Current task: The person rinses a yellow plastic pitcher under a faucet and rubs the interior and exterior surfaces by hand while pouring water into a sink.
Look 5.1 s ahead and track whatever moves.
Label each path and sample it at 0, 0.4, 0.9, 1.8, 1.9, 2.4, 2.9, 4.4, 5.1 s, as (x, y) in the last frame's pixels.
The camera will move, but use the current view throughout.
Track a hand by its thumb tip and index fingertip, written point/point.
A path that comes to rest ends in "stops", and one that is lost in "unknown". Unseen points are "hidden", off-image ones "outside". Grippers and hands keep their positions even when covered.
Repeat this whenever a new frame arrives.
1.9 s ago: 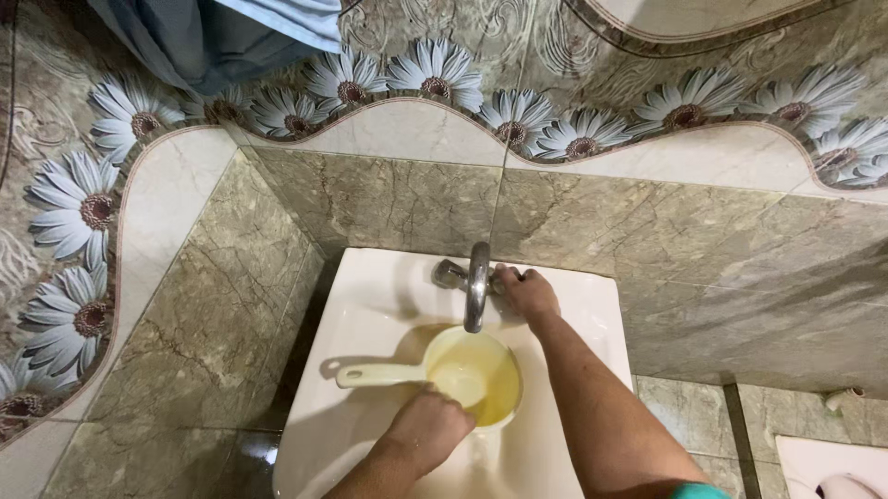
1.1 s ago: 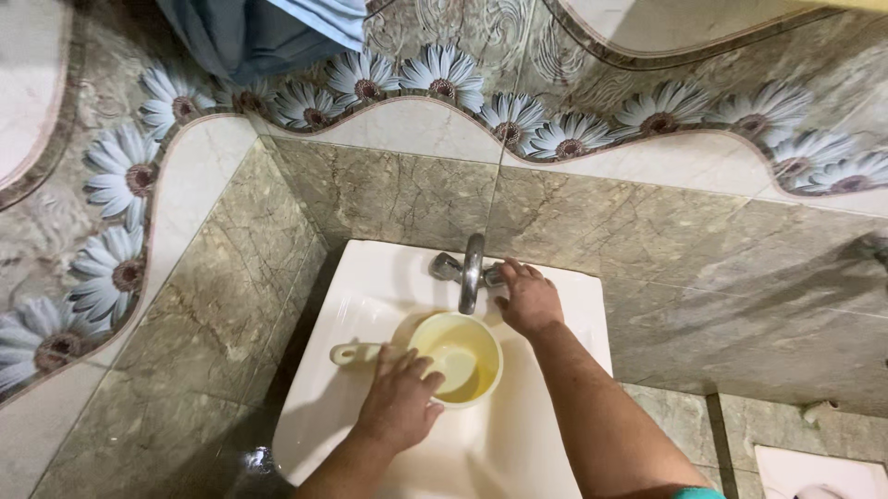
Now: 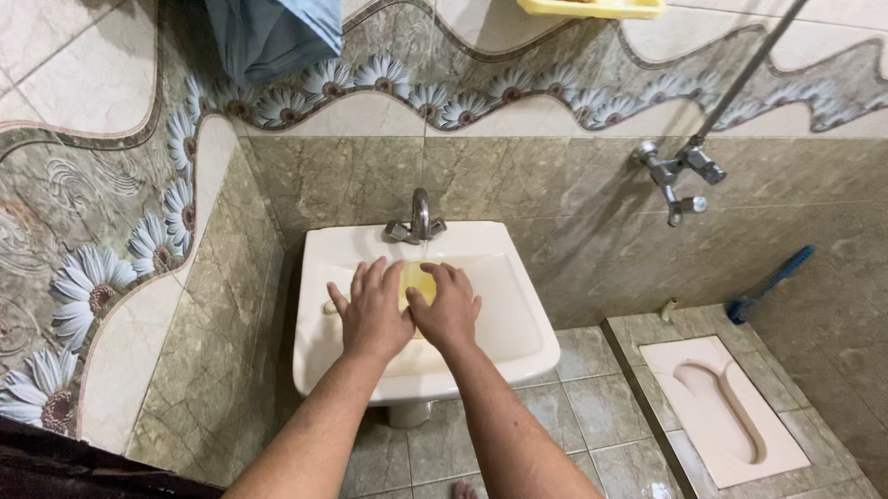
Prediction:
left hand: (407, 312)/(398, 263) (405, 291)/(384, 248) (425, 270)/(393, 235) (421, 274)/(392, 244) (423, 276)/(395, 245) (429, 280)/(402, 249) (434, 285)/(410, 251) (434, 285)/(400, 242) (425, 296)/(392, 245)
right hand: (410, 294)/(426, 268) (419, 280)/(436, 258) (445, 269)/(457, 247) (451, 265)/(457, 248) (452, 266)/(457, 250) (453, 268)/(457, 258) (452, 281)/(458, 270) (441, 283)/(451, 261) (432, 294)/(445, 270)

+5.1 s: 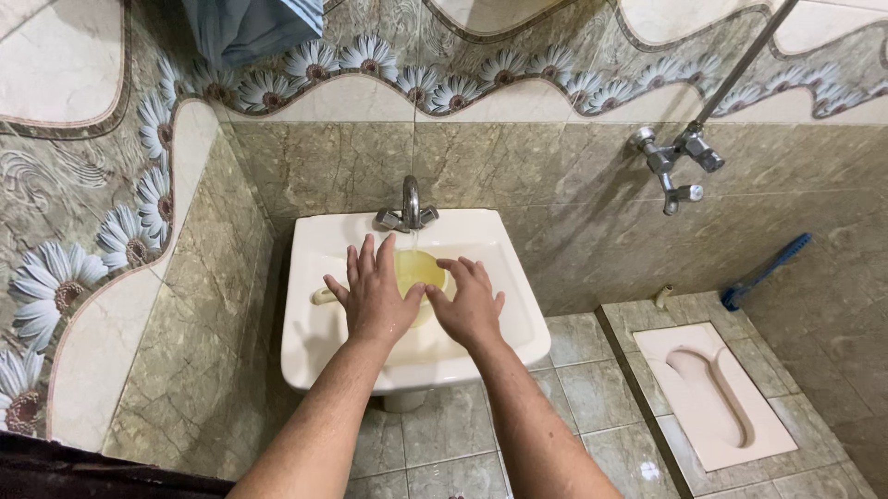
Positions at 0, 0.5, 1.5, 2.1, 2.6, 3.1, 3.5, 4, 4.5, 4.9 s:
left hand: (421, 291)/(387, 239) (415, 289)/(384, 236) (424, 259)/(396, 219) (414, 257)/(385, 219) (418, 252)/(393, 216) (413, 254)/(389, 222) (408, 258)/(389, 226) (412, 264)/(396, 238) (428, 272)/(412, 250) (435, 269)/(420, 245)
right hand: (428, 289)/(441, 265) (423, 289)/(438, 263) (446, 248)/(453, 229) (438, 239)/(440, 222) (447, 235)/(448, 220) (445, 235)/(445, 223) (441, 246)/(442, 235) (444, 235)/(441, 211) (439, 225)/(422, 214) (422, 210)/(430, 221)

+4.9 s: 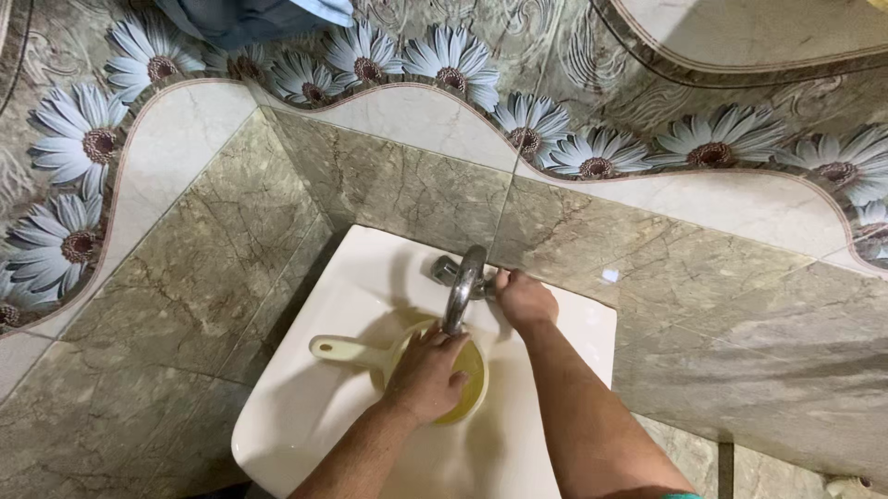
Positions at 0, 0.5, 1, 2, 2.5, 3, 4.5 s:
pale yellow plastic pitcher: (447, 373) (447, 373) (443, 364) (417, 415) outside outside outside
left hand: (468, 380)/(467, 332) (429, 391)/(426, 352) (386, 403)/(393, 360) outside/(374, 466) outside outside outside
right hand: (501, 270)/(512, 283) (466, 358)/(480, 351) (429, 418)/(429, 414) outside/(400, 494) outside outside outside

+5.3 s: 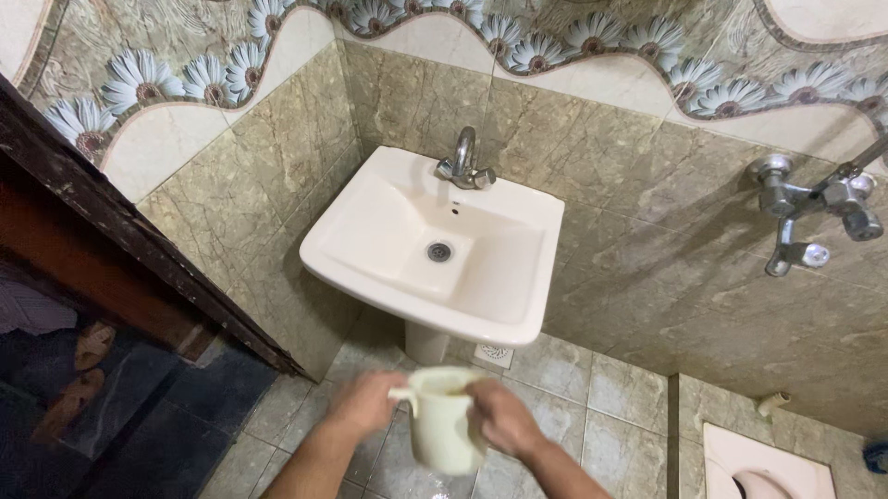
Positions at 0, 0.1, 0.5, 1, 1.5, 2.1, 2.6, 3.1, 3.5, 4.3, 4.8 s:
pale yellow plastic pitcher: (447, 419) (444, 390) (465, 402) (503, 416) (566, 365) (561, 375) (526, 311) (419, 279) (360, 273) (355, 270) (407, 194)
left hand: (395, 404)/(408, 392) (394, 381)/(401, 374) (402, 413)/(412, 394) (448, 387)/(456, 377) (503, 354)/(510, 342) (503, 339)/(503, 326) (444, 265)/(448, 250) (357, 241)/(371, 226) (316, 240)/(333, 223) (330, 228)/(337, 216) (368, 187)/(373, 175)
right hand: (476, 410)/(464, 399) (472, 386)/(465, 382) (486, 439)/(483, 424) (533, 392)/(523, 381) (599, 370)/(587, 360) (590, 346)/(577, 344) (552, 280)/(550, 276) (450, 280)/(452, 271) (373, 225)/(375, 238) (381, 235)/(381, 243) (424, 198)/(420, 193)

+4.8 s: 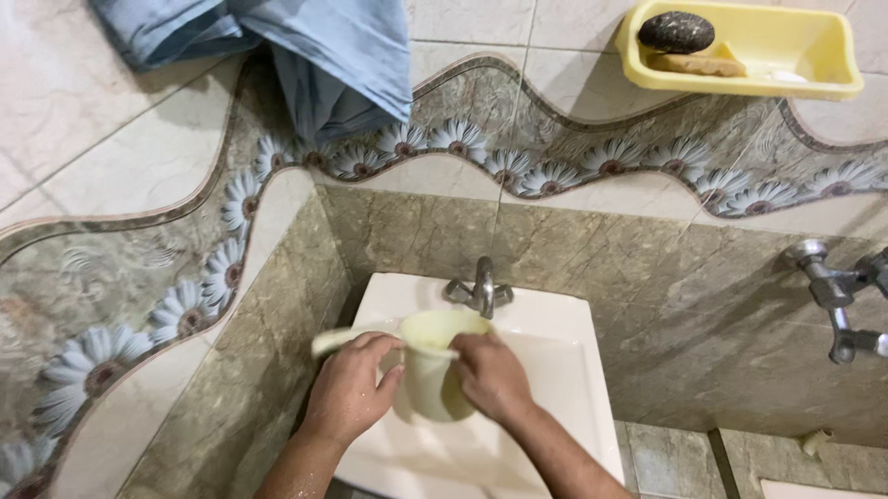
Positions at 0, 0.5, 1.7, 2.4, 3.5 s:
pale yellow plastic pitcher: (444, 363) (490, 381) (443, 388) (429, 317) (470, 356)
left hand: (400, 373)/(399, 348) (459, 363)/(455, 340) (427, 341)/(424, 321) (413, 302)/(417, 290) (443, 328)/(444, 319)
right hand: (464, 362)/(454, 352) (508, 355)/(500, 351) (468, 371)/(464, 368) (460, 310)/(452, 314) (472, 395)/(469, 391)

